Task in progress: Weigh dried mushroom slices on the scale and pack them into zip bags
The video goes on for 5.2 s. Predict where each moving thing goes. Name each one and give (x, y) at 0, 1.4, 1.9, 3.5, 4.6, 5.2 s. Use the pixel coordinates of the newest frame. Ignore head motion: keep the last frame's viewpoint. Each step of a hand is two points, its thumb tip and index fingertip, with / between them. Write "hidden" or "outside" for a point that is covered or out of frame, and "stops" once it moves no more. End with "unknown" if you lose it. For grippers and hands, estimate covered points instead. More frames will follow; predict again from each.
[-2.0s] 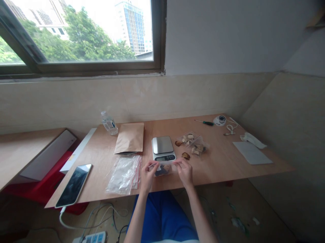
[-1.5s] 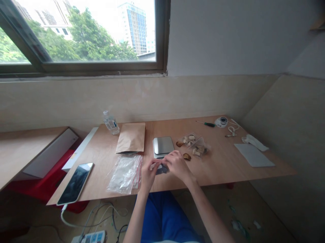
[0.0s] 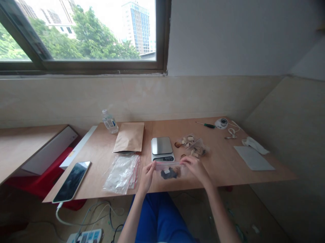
clear zip bag of mushroom slices: (170, 171) (200, 152) stops
brown kraft paper pouch: (129, 137) (129, 137) (129, 137) (132, 140) (136, 142) (137, 141)
brown dried mushroom slice: (183, 156) (173, 147) (158, 145) (158, 145) hidden hidden
left hand: (155, 162)/(162, 165) (140, 172)/(145, 175) (136, 169)/(138, 164) (131, 140)/(133, 137) (137, 148)/(139, 144) (139, 146)/(140, 143)
right hand: (183, 161)/(181, 165) (176, 150)/(172, 147) (179, 148)/(174, 141) (170, 139)/(168, 137) (134, 152)/(129, 150) (139, 155)/(135, 153)

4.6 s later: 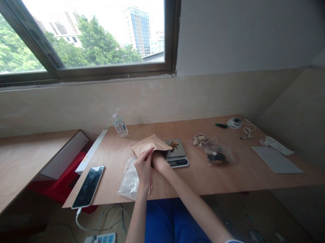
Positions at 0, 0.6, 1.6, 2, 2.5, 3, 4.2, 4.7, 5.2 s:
round tan dried mushroom slice: hidden hidden (177, 162) (170, 179) (170, 179) (170, 183) hidden hidden hidden
handful of dried mushroom slices: hidden (158, 155) (182, 149) (181, 150) (178, 150) stops
left hand: (152, 152)/(154, 148) (154, 150)/(155, 146) (152, 145)/(152, 141) (153, 145)/(153, 142) (153, 146)/(153, 143) (153, 147)/(153, 143) (153, 151)/(153, 147) (153, 153)/(154, 150) (152, 153)/(153, 150)
right hand: (147, 155)/(142, 154) (154, 159)/(150, 157) (182, 152)/(181, 147) (180, 151)/(180, 145) (180, 146)/(180, 144) (168, 187)/(163, 182) (152, 162)/(148, 161) unknown

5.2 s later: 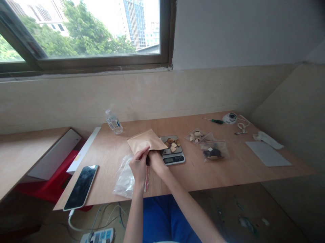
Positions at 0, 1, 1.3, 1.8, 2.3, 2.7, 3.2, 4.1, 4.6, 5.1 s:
clear zip bag with red seal: hidden hidden hidden hidden (135, 174) (149, 167) (157, 164) (158, 166) (159, 163) (158, 161)
brown kraft paper pouch: (146, 142) (139, 137) (140, 139) stops
left hand: (147, 151)/(149, 147) (136, 152)/(138, 145) (166, 160)/(166, 153) (146, 169)/(145, 163) (142, 176)/(142, 172) (158, 178)/(157, 168) (148, 171)/(149, 170) (154, 157)/(151, 152) (156, 158)/(155, 151) (151, 158)/(150, 151)
right hand: (147, 153)/(143, 151) (170, 139)/(165, 139) (182, 151)/(177, 149) (185, 167)/(179, 165) (155, 181)/(151, 175) (160, 170)/(153, 174) (171, 163)/(165, 158) (177, 145)/(178, 140) (171, 145)/(171, 139) (165, 146)/(168, 141)

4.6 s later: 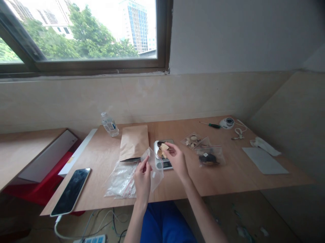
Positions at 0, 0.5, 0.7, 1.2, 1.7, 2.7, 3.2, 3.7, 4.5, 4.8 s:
handful of dried mushroom slices: (165, 147) (163, 150) (162, 151) (159, 149) (144, 155) (146, 166) (146, 166) (149, 167) (149, 167) (155, 177)
left hand: (149, 163)/(148, 156) (144, 163)/(143, 156) (143, 164)/(141, 156) (144, 164)/(143, 157) (140, 165)/(139, 158) (141, 167)/(140, 160) (140, 167)/(139, 160) (142, 167)/(142, 160) (145, 170)/(144, 161) (148, 171)/(147, 161)
right hand: (165, 150)/(165, 144) (160, 151)/(164, 145) (160, 153)/(162, 149) (157, 152)/(156, 150) (153, 149)/(148, 149) (156, 145)/(155, 143) (167, 143)/(167, 137) (161, 147)/(161, 139) (158, 179)/(160, 161) (163, 169)/(160, 167)

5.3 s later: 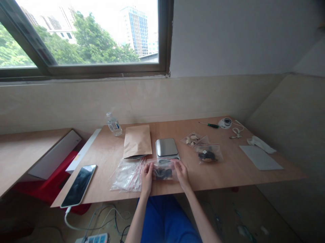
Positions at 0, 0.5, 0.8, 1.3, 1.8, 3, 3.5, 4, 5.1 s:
left hand: (153, 164)/(155, 168) (152, 162)/(154, 162) (152, 163)/(154, 163) (152, 163)/(153, 163) (153, 163)/(154, 163) (155, 164)/(157, 163) (157, 164)/(158, 163) (160, 165)/(161, 163) (162, 167)/(163, 166)
right hand: (175, 161)/(171, 161) (178, 159)/(175, 160) (179, 158)/(176, 157) (180, 159)/(178, 158) (180, 159)/(179, 159) (178, 161)/(176, 160) (179, 161)/(178, 160) (176, 163)/(175, 162) (173, 165)/(173, 165)

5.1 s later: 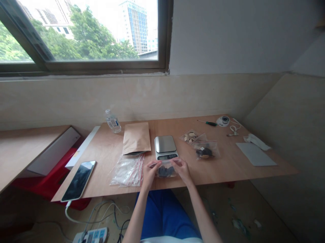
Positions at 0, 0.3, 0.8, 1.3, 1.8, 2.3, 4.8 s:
clear zip bag with red seal: (166, 169) (166, 169) (165, 169) (166, 169) (169, 168) (199, 160) (205, 155)
brown kraft paper pouch: (137, 138) (137, 138) (137, 138) (137, 138) (137, 138) (137, 138) (144, 142)
handful of dried mushroom slices: (166, 171) (166, 172) (165, 171) (166, 171) (169, 171) (200, 164) (206, 158)
left hand: (161, 163)/(161, 162) (161, 162)/(161, 162) (164, 165)/(165, 163) (163, 163)/(164, 163) (162, 159)/(166, 164) (154, 153)/(164, 161) (144, 153)/(146, 149)
right hand: (171, 161)/(171, 161) (172, 161)/(171, 162) (168, 163)/(167, 164) (166, 162)/(165, 163) (177, 157)/(175, 160) (213, 147)/(205, 152) (145, 151)/(140, 150)

